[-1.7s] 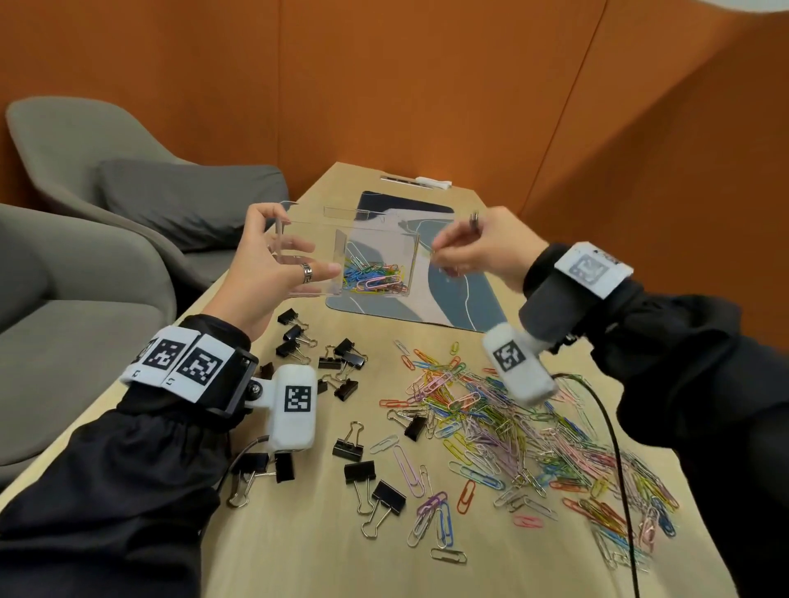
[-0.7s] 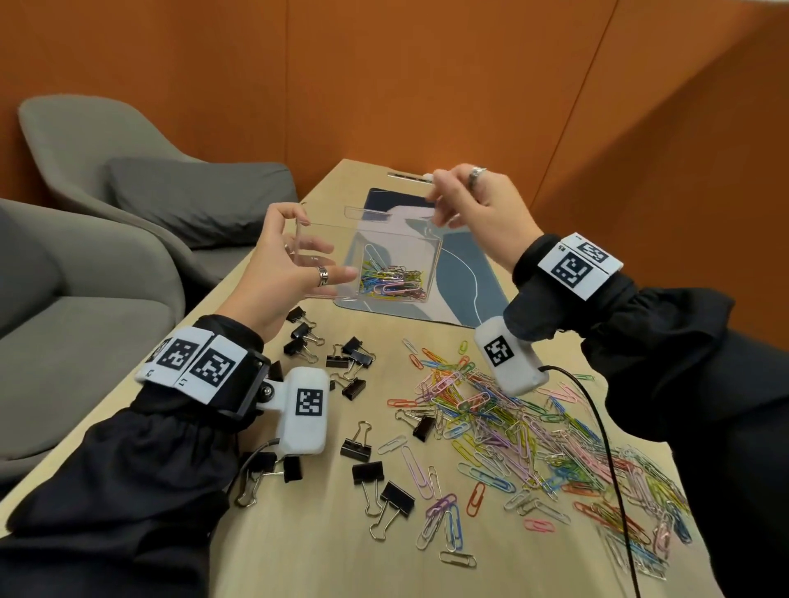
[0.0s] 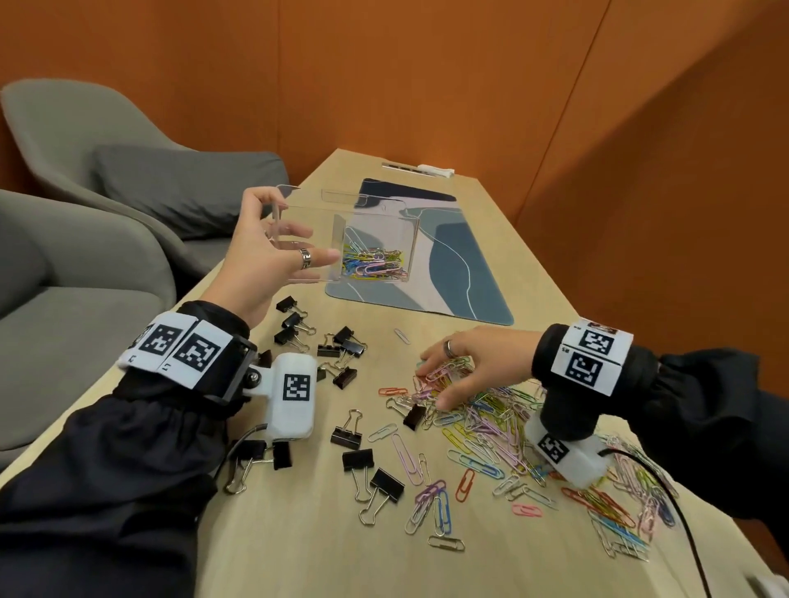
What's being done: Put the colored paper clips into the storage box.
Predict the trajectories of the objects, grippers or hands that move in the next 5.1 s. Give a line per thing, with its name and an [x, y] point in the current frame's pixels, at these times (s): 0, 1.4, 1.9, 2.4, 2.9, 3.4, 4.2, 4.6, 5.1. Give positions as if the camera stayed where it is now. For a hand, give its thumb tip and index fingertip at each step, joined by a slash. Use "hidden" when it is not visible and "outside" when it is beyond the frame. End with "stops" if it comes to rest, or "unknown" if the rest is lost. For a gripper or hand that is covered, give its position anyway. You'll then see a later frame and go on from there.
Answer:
clear plastic storage box: [345, 237] [360, 246] [362, 248] [364, 249] [426, 227] [601, 271] [692, 323] [672, 320] [629, 296]
pile of colored paper clips: [518, 438] [518, 438] [518, 438] [518, 438] [518, 438] [518, 438] [649, 465] [646, 457] [627, 434]
bunch of mixed-color paper clips: [435, 380] [406, 202] hidden hidden hidden hidden hidden hidden hidden
left hand: [336, 251]/[290, 204] [347, 262]/[304, 211] [350, 262]/[306, 211] [354, 263]/[310, 212] [404, 247]/[360, 190] [549, 283]/[511, 221] outside [603, 590]/[615, 496] [600, 573]/[622, 483]
right hand: [432, 403]/[413, 372] [392, 203]/[390, 195] [375, 184]/[376, 209] [379, 189]/[379, 239] [479, 247]/[494, 183] [650, 280]/[643, 266] [744, 332]/[748, 317] [724, 329]/[726, 315] [674, 305]/[678, 289]

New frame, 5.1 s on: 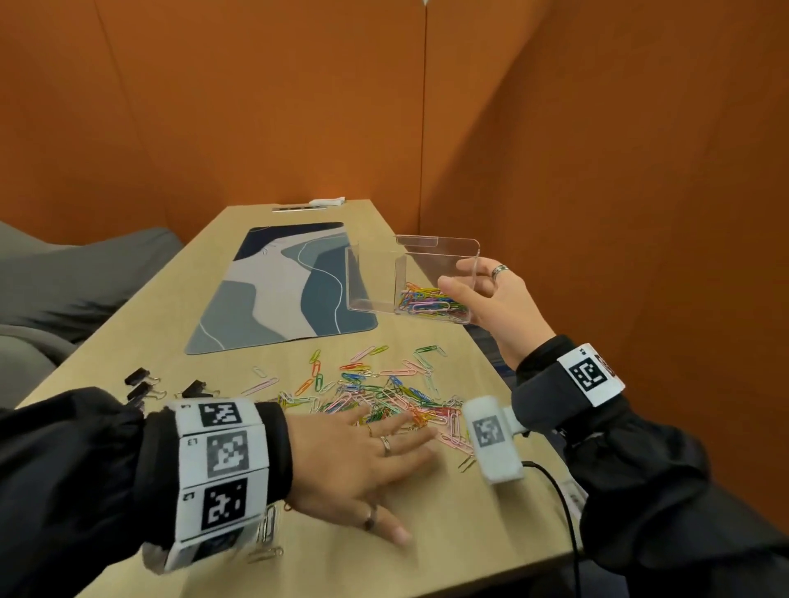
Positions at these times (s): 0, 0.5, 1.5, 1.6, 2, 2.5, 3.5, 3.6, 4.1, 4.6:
clear plastic storage box: [413, 279] [450, 272] [406, 262] [406, 269] [406, 286] [398, 299] [378, 313] [379, 313] [379, 312] [382, 306]
pile of colored paper clips: [376, 401] [382, 396] [358, 413] [357, 416] [360, 423] stops
bunch of mostly pink paper clips: hidden hidden hidden hidden [377, 387] [368, 387] [411, 278] [408, 283] [396, 295] hidden
left hand: [403, 530]/[437, 442] [440, 485]/[457, 426] [370, 365]/[362, 326] [378, 387]/[372, 335] [379, 408]/[390, 374] [366, 390]/[364, 383] [406, 286]/[406, 283] [401, 292]/[403, 287] [402, 294]/[399, 296] [408, 257]/[402, 280]
right hand: [439, 276]/[453, 261] [478, 268]/[491, 253] [426, 259]/[446, 248] [424, 268]/[446, 256] [425, 287]/[444, 272] [417, 299]/[436, 283] [396, 318]/[407, 294] [399, 316]/[408, 293] [399, 315]/[409, 289] [406, 306]/[415, 287]

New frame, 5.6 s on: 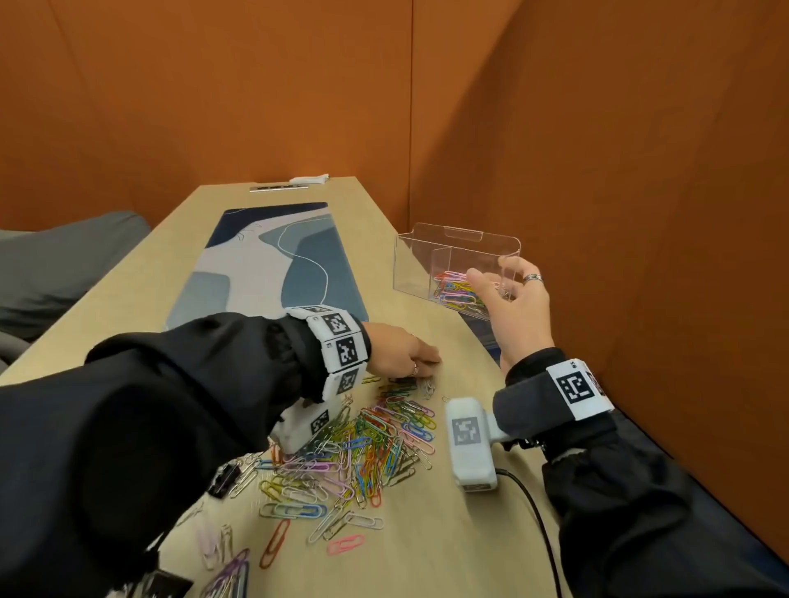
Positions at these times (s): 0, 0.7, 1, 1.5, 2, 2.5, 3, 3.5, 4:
clear plastic storage box: [456, 270] [437, 276] [421, 285] [404, 295] [369, 318] [365, 319] [362, 321] [364, 318] [364, 314]
bunch of green, white and pink paper clips: hidden [392, 404] [380, 404] [359, 376] [385, 225] [392, 265] [372, 304] hidden hidden
left hand: [432, 368]/[439, 354] [391, 434]/[403, 394] [385, 420]/[382, 395] [362, 388]/[362, 376] [385, 249]/[392, 238] [388, 285]/[396, 274] [382, 312]/[392, 297] [392, 291]/[402, 282] [382, 285]/[385, 287]
right hand: [470, 269]/[498, 256] [451, 276]/[479, 261] [436, 283]/[461, 265] [423, 294]/[444, 274] [397, 314]/[409, 294] [390, 315]/[402, 290] [390, 321]/[398, 294] [385, 312]/[400, 286] [397, 310]/[401, 285]

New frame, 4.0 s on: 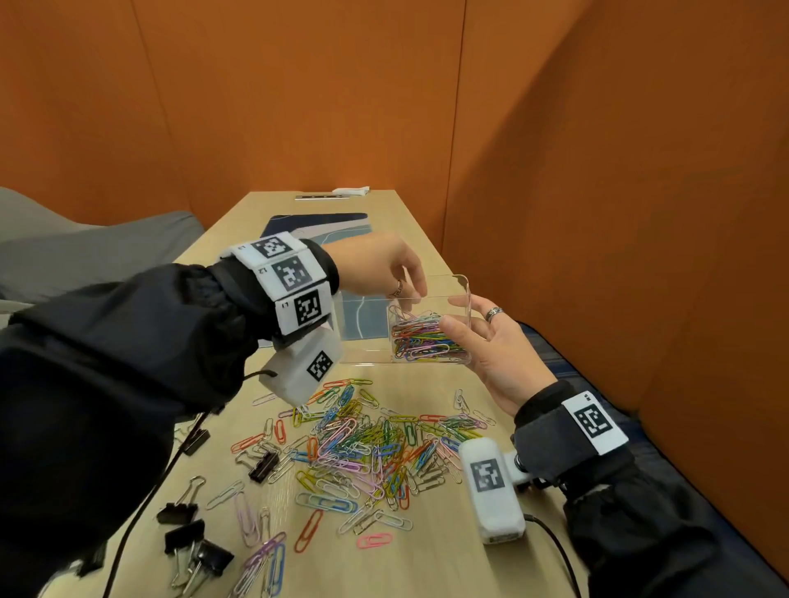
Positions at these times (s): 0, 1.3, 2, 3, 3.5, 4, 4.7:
clear plastic storage box: [406, 322] [461, 294] [490, 287] [480, 290] [467, 295] [459, 302] [439, 311]
pile of colored paper clips: [375, 450] [375, 450] [375, 468] [371, 464] [369, 459] [372, 467] [372, 467]
bunch of yellow and blue paper clips: hidden hidden hidden hidden hidden [374, 421] [355, 383]
left hand: [423, 296]/[426, 298] [410, 231]/[396, 252] [427, 440]/[457, 414] [408, 436]/[430, 384] [366, 387]/[372, 358] [382, 448]/[384, 409] [368, 393]/[369, 384]
right hand: [438, 320]/[442, 297] [489, 293]/[502, 281] [516, 281]/[533, 276] [504, 284]/[522, 275] [492, 292]/[508, 280] [481, 296]/[499, 284] [461, 306]/[481, 289]

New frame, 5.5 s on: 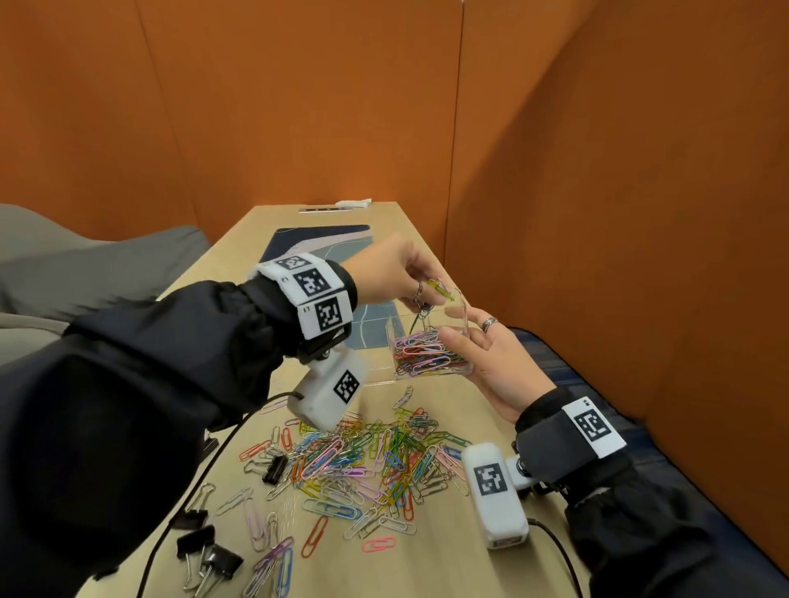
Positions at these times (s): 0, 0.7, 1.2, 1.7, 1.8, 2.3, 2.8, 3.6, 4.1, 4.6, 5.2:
clear plastic storage box: [412, 342] [432, 316] [463, 305] [457, 307] [455, 308] [450, 312] [416, 331] [410, 326] [412, 326] [426, 316] [467, 300]
bunch of green and silver paper clips: hidden hidden hidden [426, 444] [427, 443] [420, 434] [409, 314] hidden hidden hidden hidden
bunch of pink and green paper clips: hidden hidden hidden hidden hidden [450, 464] [450, 464] [450, 464] [450, 464] [450, 464] [459, 478]
left hand: [442, 302]/[450, 295] [434, 254]/[424, 259] [435, 413]/[413, 376] [446, 471]/[444, 434] [443, 464]/[444, 438] [429, 437]/[436, 426] [412, 321]/[417, 312] [459, 269]/[447, 289] [473, 259]/[462, 293] [443, 264]/[446, 275] [452, 482]/[496, 450]
right hand: [435, 329]/[436, 309] [461, 313]/[471, 300] [485, 299]/[505, 289] [477, 301]/[498, 290] [477, 303]/[498, 291] [471, 307]/[490, 293] [445, 320]/[452, 303] [442, 321]/[446, 301] [444, 316]/[444, 295] [459, 305]/[463, 292] [503, 297]/[508, 288]

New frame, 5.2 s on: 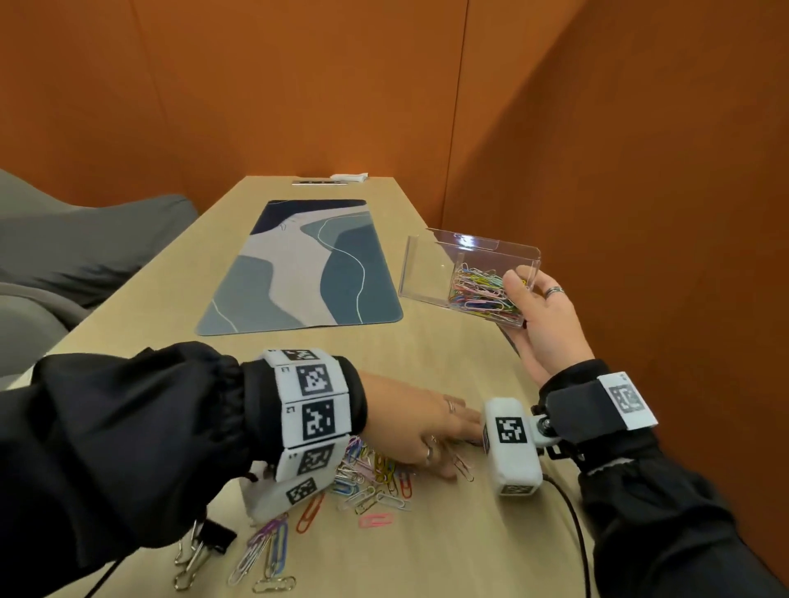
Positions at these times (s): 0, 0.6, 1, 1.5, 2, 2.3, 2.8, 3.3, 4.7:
clear plastic storage box: [470, 277] [461, 282] [455, 285] [450, 288] [442, 292] [423, 302] [421, 306] [421, 303] [446, 290]
bunch of pink and green paper clips: [457, 456] [439, 442] [435, 450] [434, 445] [424, 421] [428, 278] [434, 282] hidden hidden
left hand: [450, 460]/[494, 430] [443, 447]/[468, 397] [433, 469]/[460, 438] [429, 439]/[445, 435] [421, 421]/[423, 419] [432, 288]/[432, 287] [448, 279]/[450, 271] [463, 243]/[464, 250] [401, 402]/[401, 403]
right hand: [508, 275]/[513, 266] [498, 277]/[504, 267] [491, 279]/[502, 267] [483, 283]/[495, 272] [474, 289]/[484, 274] [456, 294]/[460, 279] [447, 293]/[453, 275] [455, 295]/[456, 277] [480, 284]/[489, 271]

